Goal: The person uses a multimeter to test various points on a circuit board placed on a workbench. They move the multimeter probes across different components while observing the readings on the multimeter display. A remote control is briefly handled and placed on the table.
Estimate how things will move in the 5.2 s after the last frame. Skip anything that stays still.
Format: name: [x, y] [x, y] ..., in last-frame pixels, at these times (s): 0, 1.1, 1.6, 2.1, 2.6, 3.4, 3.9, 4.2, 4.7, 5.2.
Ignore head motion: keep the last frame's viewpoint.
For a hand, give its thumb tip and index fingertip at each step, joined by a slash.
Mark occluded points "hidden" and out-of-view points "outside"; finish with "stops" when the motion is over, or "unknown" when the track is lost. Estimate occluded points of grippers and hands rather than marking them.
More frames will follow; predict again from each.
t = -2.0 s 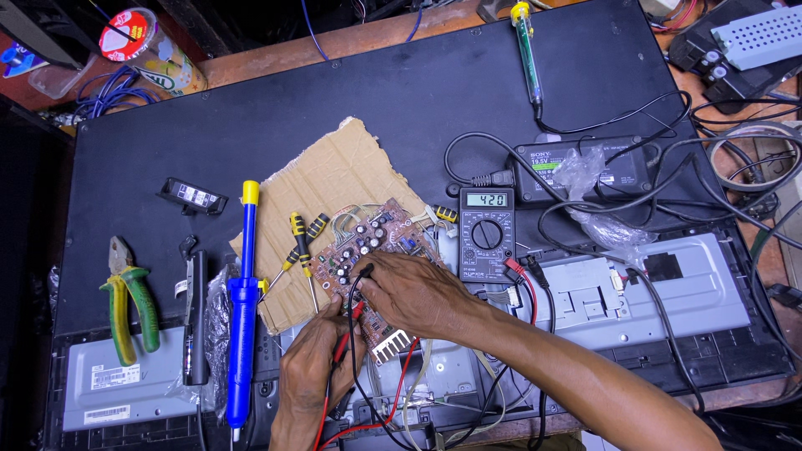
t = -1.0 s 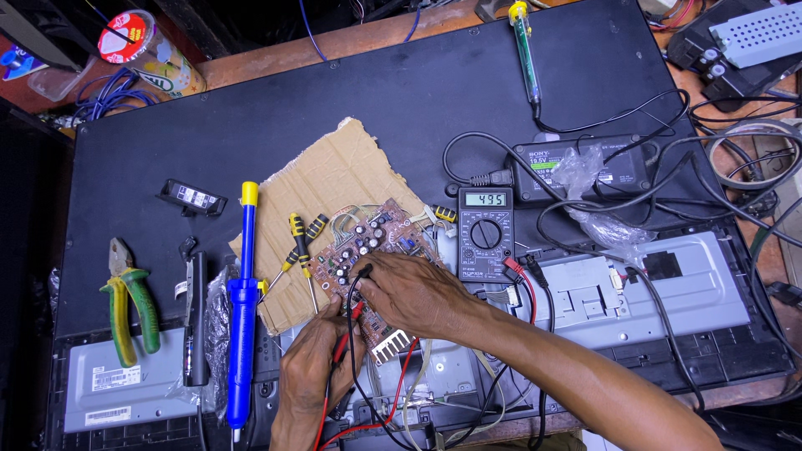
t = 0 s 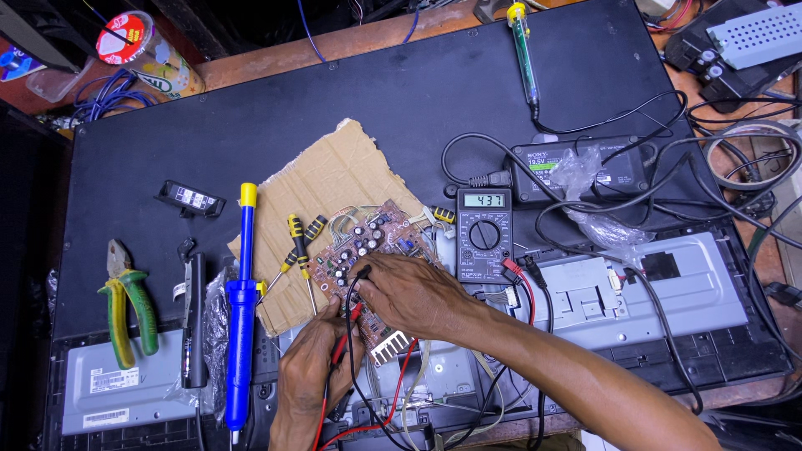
red multimeter probe: [342, 343] [343, 344] [339, 340] [332, 337] stops
black multimeter probe: [363, 273] [363, 274] [367, 282] [365, 300] [363, 317] stops
left hand: [351, 328]/[351, 336] [352, 331]/[349, 334] [346, 334]/[345, 329] [342, 329]/[338, 321] [339, 327]/[339, 315] [339, 324]/[339, 315] [339, 325]/[342, 318] stops
right hand: [362, 283]/[354, 276] [362, 284]/[354, 276] [362, 285]/[358, 283] [378, 310]/[361, 315] [360, 360]/[372, 352] [359, 353]/[367, 345] [362, 351]/[369, 343] stops

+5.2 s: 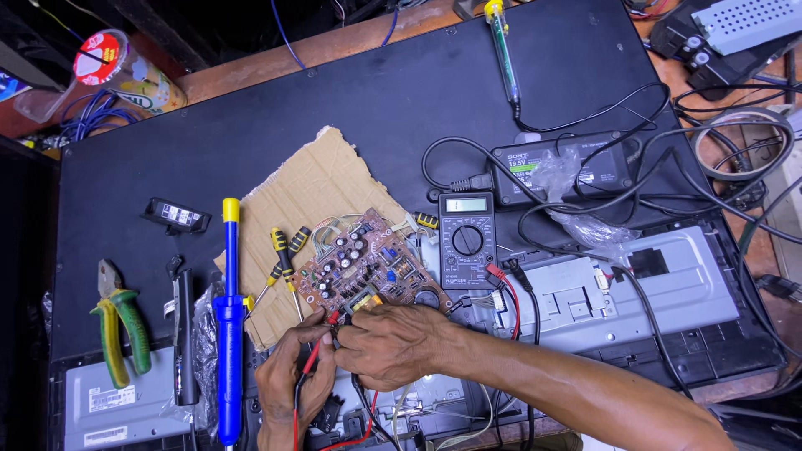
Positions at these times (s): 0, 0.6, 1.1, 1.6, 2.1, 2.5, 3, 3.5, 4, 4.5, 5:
red multimeter probe: [317, 348] [317, 348] [316, 349] [316, 348] [314, 349] [315, 348] [305, 349] [298, 313] [297, 322] [299, 329] [301, 331]
black multimeter probe: [346, 324] [347, 323] [344, 323] [346, 325] [346, 326] [347, 323] [374, 324] [359, 282] [350, 290] stops
left hand: [324, 338]/[326, 333] [325, 338]/[326, 333] [324, 339]/[326, 332] [324, 342]/[324, 334] [324, 339]/[325, 331] [325, 339]/[326, 331] [320, 336]/[318, 328] [310, 310]/[314, 298] [308, 320]/[310, 310] [309, 322]/[312, 319] [310, 321]/[314, 325]
right hand: [352, 362]/[351, 354] [351, 362]/[353, 353] [351, 362]/[359, 357] [353, 365]/[357, 358] [351, 365]/[356, 360] [351, 363]/[356, 357] [350, 319]/[339, 319] [336, 285]/[328, 287] [327, 296]/[325, 297] stops

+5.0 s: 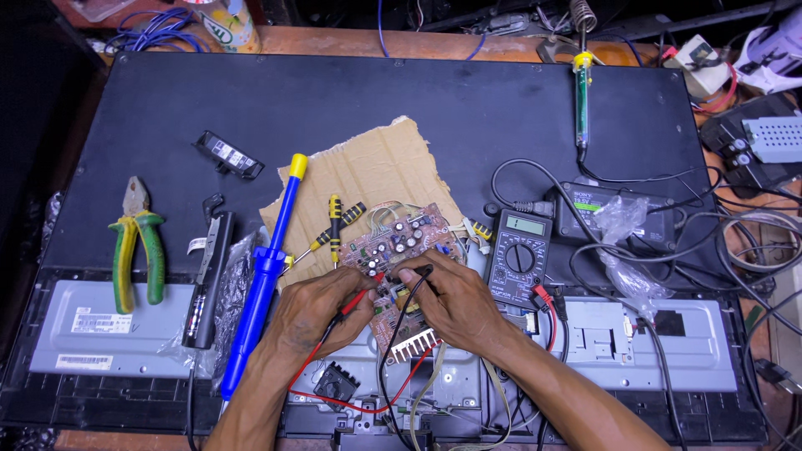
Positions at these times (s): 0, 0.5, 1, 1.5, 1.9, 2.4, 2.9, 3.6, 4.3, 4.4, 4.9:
red multimeter probe: [356, 299] [362, 298] [360, 300] [364, 309] [364, 303] [354, 307] [390, 301] [388, 295] stops
black remote control: [208, 281] [208, 281] [208, 281] [208, 281] [208, 281] [208, 281] [208, 281] [151, 252] [161, 418] [155, 395] [170, 398]
left hand: [366, 293]/[369, 297] [370, 295]/[374, 292] [370, 295]/[370, 298] [373, 299]/[372, 309] [376, 298]/[381, 297] [375, 299]/[385, 295] [390, 313]/[387, 275] [136, 229]/[141, 215] outside/[16, 334] outside outside/[14, 292]

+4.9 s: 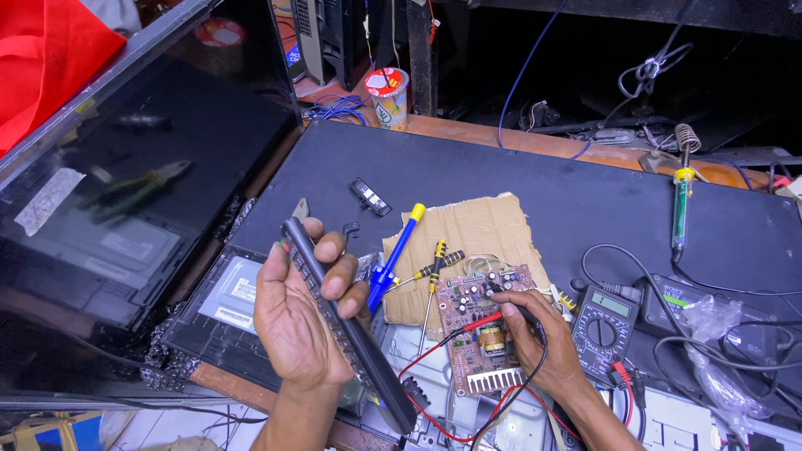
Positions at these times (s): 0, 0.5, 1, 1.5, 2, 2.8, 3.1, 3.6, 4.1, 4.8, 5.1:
black remote control: [350, 326] [357, 337] [426, 390] [385, 372] [405, 359] [333, 298] [350, 298] [352, 299] [330, 286] [334, 288] [327, 293]
left hand: [279, 250]/[315, 231] [287, 252]/[326, 238] [454, 361]/[464, 361] [375, 334]/[409, 330] [428, 359]/[428, 340] [370, 285]/[367, 259] [378, 294]/[375, 271] [359, 311]/[358, 284] [340, 304]/[336, 270] [337, 296]/[338, 269] [325, 307]/[329, 275]

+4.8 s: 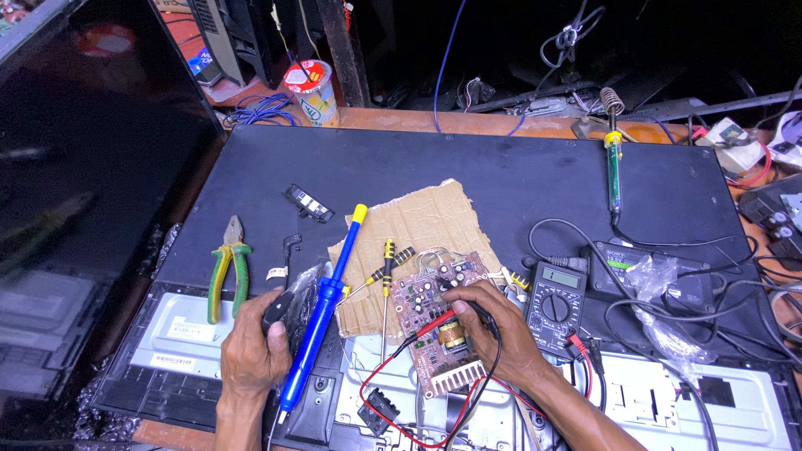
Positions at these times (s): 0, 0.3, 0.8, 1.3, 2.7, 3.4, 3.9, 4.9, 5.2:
red multimeter probe: [434, 323] [433, 323] [434, 324] [434, 324] [409, 319] [403, 329] stops
black multimeter probe: [477, 308] [477, 309] [478, 310] [478, 311] [488, 300] [477, 286] [462, 296] stops
black remote control: [272, 316] [263, 324] [264, 328] [266, 314] [271, 332] stops
left hand: [276, 325]/[275, 294] [262, 341]/[265, 303] [262, 347]/[265, 308] [292, 324]/[275, 292] [425, 319]/[423, 312] [415, 332]/[414, 328] stops
right hand: [460, 306]/[443, 298] [460, 306]/[444, 300] [460, 306]/[444, 299] [460, 307]/[445, 299] [475, 299]/[469, 275] [458, 303]/[450, 294] [454, 304]/[443, 295] stops

